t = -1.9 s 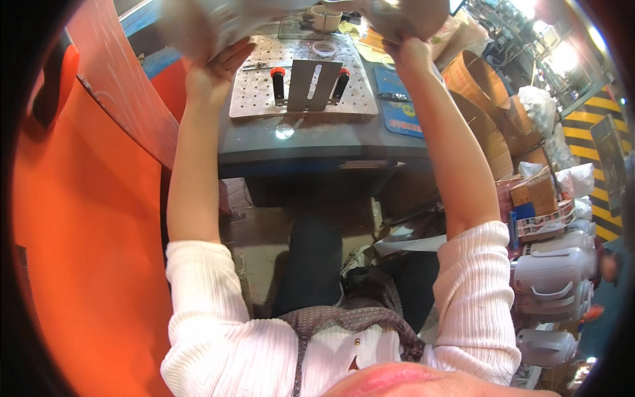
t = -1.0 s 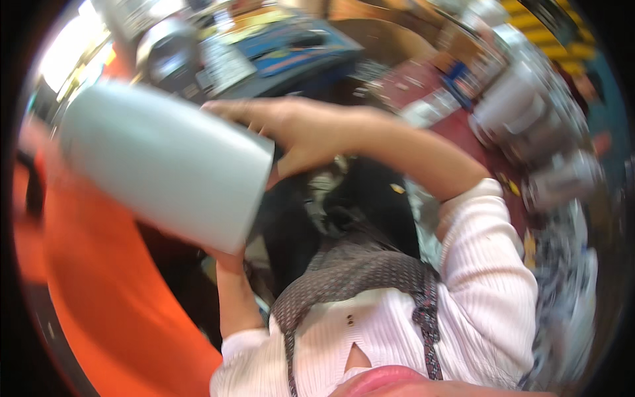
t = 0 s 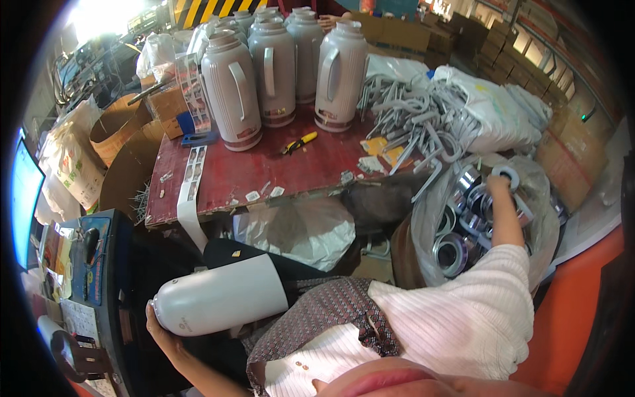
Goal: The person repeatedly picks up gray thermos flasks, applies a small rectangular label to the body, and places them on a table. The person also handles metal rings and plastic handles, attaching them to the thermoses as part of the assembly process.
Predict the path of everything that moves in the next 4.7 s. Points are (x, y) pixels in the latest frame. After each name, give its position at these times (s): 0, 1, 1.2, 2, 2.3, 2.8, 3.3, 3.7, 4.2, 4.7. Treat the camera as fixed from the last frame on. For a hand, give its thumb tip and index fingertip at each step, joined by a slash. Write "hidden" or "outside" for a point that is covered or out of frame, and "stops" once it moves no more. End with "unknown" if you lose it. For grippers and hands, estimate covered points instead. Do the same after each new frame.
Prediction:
gray thermos flask: (220, 296) (231, 300) (215, 298) (190, 309) (169, 309) (208, 289) (186, 318) (201, 303) (205, 324) (213, 328)
shiny metal base ring: hidden (502, 180) (376, 178) (218, 243) (201, 262) (277, 253) (225, 314) hidden hidden hidden
gray U-shaped plastic handle: hidden hidden hidden hidden hidden hidden (405, 99) (263, 228) (273, 257) (191, 259)
left hand: (147, 305)/(156, 299) (164, 313)/(170, 309) (153, 321)/(159, 315) (164, 374)/(166, 360) (125, 381)/(123, 362) (143, 339)/(136, 309) (152, 325)/(141, 319) (168, 294)/(157, 305) (210, 335)/(198, 345) (225, 331)/(211, 350)
right hand: (489, 185)/(491, 182) (494, 184)/(504, 163) (383, 185)/(381, 164) (208, 280)/(188, 224) (231, 292)/(201, 241) (250, 220)/(248, 230) (416, 99)/(419, 90) (275, 230)/(263, 213) (289, 253)/(288, 252) (184, 266)/(187, 271)

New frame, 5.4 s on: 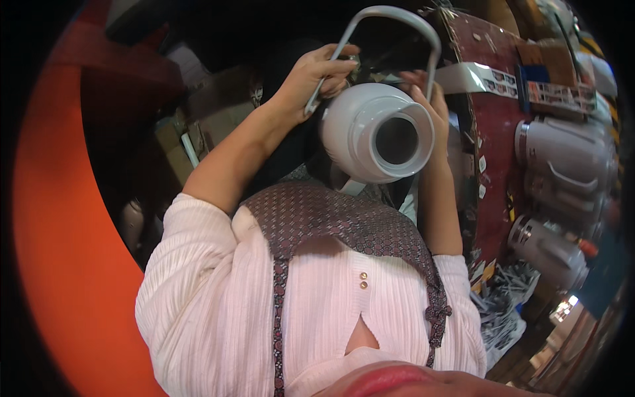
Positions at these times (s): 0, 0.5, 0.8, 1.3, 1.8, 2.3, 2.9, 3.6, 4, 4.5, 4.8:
gray thermos flask: (373, 133) (386, 122) (436, 89) (560, 218) (561, 229) stops
gray thermos flask: hidden hidden hidden hidden hidden hidden hidden (195, 164) (323, 48) (456, 193) (438, 125)
shiny metal base ring: hidden hidden hidden (521, 202) (533, 213) stops
gray U-shaped plastic handle: (387, 25) (396, 33) outside (583, 211) hidden hidden hidden hidden hidden hidden (583, 255)
small rectangular label: hidden hidden hidden hidden hidden hidden hidden (428, 111) (558, 96) (498, 111) (491, 101)
left hand: (355, 58)/(357, 53) (368, 46)/(363, 29) (364, 5)/outside (375, 145)/(387, 129) (358, 144)/(360, 136) (359, 155)/(364, 141) (365, 131)/(373, 116) (193, 140)/(185, 147) (281, 156)/(223, 81) (521, 174)/(561, 176) (504, 80)/(481, 53)
right hand: (417, 84)/(417, 73) (459, 141)/(458, 106) (421, 162)/(410, 173) (580, 243)/(574, 239) (532, 143)/(541, 136) (513, 115)/(523, 112) (484, 92)/(487, 89) (443, 120)/(443, 112) (418, 168)/(595, 131) (487, 130)/(491, 67) (469, 56)/(482, 34)

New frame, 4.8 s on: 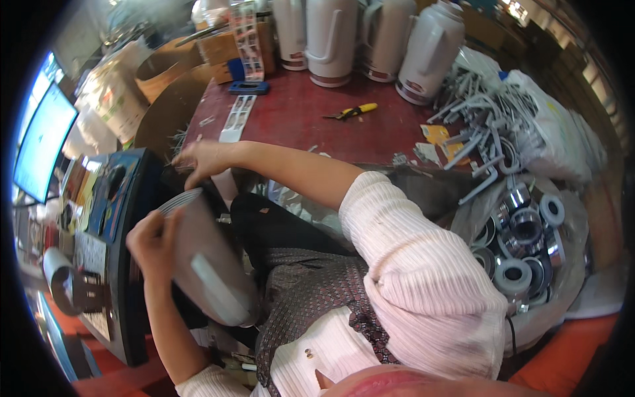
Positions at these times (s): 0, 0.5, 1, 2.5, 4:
gray thermos flask: (208, 263) (210, 246) (201, 244) (230, 255) (233, 253)
small rectangular label: (201, 203) (193, 209) (183, 217) (202, 230) hidden
left hand: (176, 205)/(159, 234) (170, 220)/(172, 205) (165, 217)/(154, 193) (187, 225)/(176, 203) (171, 288)/(163, 264)
right hand: (193, 186)/(179, 166) (199, 198)/(196, 199) (189, 205)/(188, 203) (201, 227)/(213, 210) (293, 211)/(299, 212)

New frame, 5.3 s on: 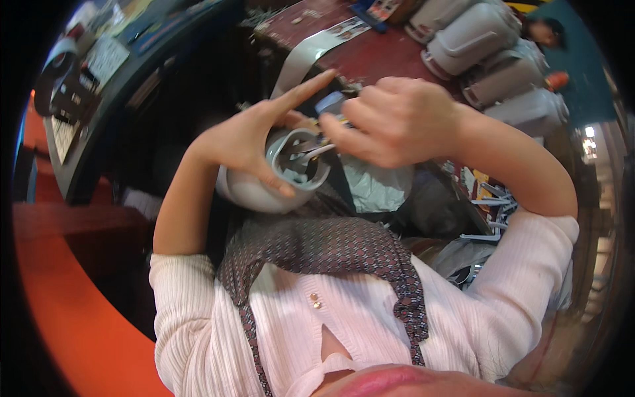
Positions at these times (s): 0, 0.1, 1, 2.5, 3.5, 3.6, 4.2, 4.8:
gray thermos flask: (273, 174) (281, 163) (282, 168) (239, 154) (287, 149) (291, 143) (295, 137) (268, 144)
yellow-handled cutting pliers: (322, 134) (321, 132) (368, 221) (431, 99) stops
thin gray plastic sprue: (310, 156) (314, 151) (347, 221) hidden hidden hidden hidden hidden
left hand: (289, 197)/(332, 76) (297, 191)/(329, 72) (332, 216)/(342, 213) (237, 157)/(216, 157) (303, 187)/(295, 112) (308, 180)/(293, 89) (311, 159)/(282, 67) (269, 162)/(252, 138)
right hand: (356, 135)/(341, 118) (357, 130)/(352, 115) (344, 215)/(349, 229) (333, 159)/(336, 157) (321, 157)/(326, 154) (322, 144)/(321, 141) (314, 150)/(306, 145) (299, 179)/(283, 149)

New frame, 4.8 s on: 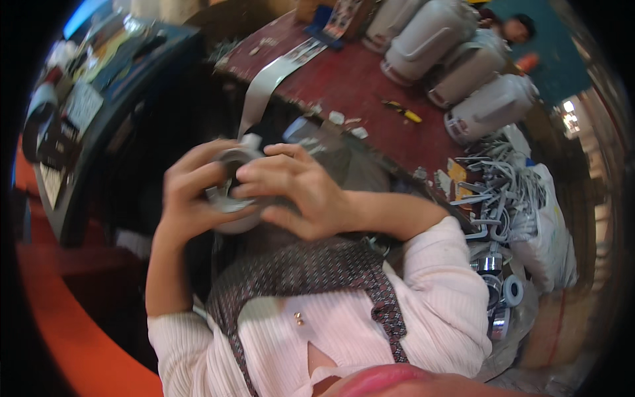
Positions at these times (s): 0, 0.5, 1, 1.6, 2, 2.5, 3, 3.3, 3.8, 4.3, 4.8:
gray thermos flask: (40, 117) (40, 117) hidden hidden hidden (56, 257) (76, 240) (51, 222) (46, 197) (42, 237) (71, 205)
gray thermos flask: (235, 186) (221, 112) (78, 45) hidden hidden hidden (42, 134) stops
small rectangular label: hidden hidden hidden hidden hidden hidden hidden (97, 274) (74, 278) (86, 261) hidden
left hand: (240, 202)/(220, 180) (74, 208)/(72, 198) unknown
right hand: (270, 216)/(249, 190) (261, 139)/(252, 124) (96, 43)/(97, 34) (61, 105)/(56, 88) (62, 106)/(59, 93) (282, 137)/(277, 131) (213, 149)/(208, 147) (221, 170)/(223, 169) (212, 171)/(214, 171) (232, 132)/(233, 144) (191, 229)/(148, 163)

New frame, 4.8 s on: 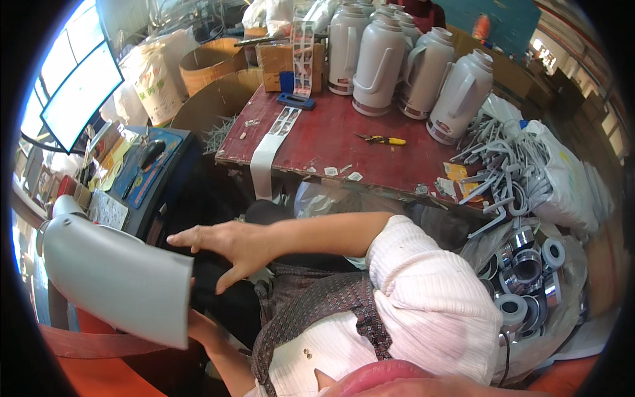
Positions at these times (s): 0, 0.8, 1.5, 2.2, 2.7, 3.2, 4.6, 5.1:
gray thermos flask: (114, 280) (242, 261) (252, 259) (217, 268) (234, 235) (238, 225) (231, 273) (233, 268)
shiny metal base ring: hidden hidden (507, 262) (334, 251) (276, 196) (309, 192) hidden hidden
gray U-shaped plastic handle: hidden hidden hidden hidden hidden hidden (473, 186) (344, 184)
left hand: (175, 311)/(163, 289) (163, 249)/(177, 242) (178, 248)/(192, 242) (153, 302)/(154, 293) (164, 285)/(173, 272) (133, 257)/(138, 231) (207, 260)/(196, 274) (237, 271)/(215, 278)
right hand: (226, 288)/(179, 240) (519, 213)/(521, 214) (506, 258)/(512, 257) (325, 246)/(319, 232) (275, 218)/(279, 171) (311, 173)/(304, 183) (464, 186)/(489, 168) (368, 199)/(365, 202)

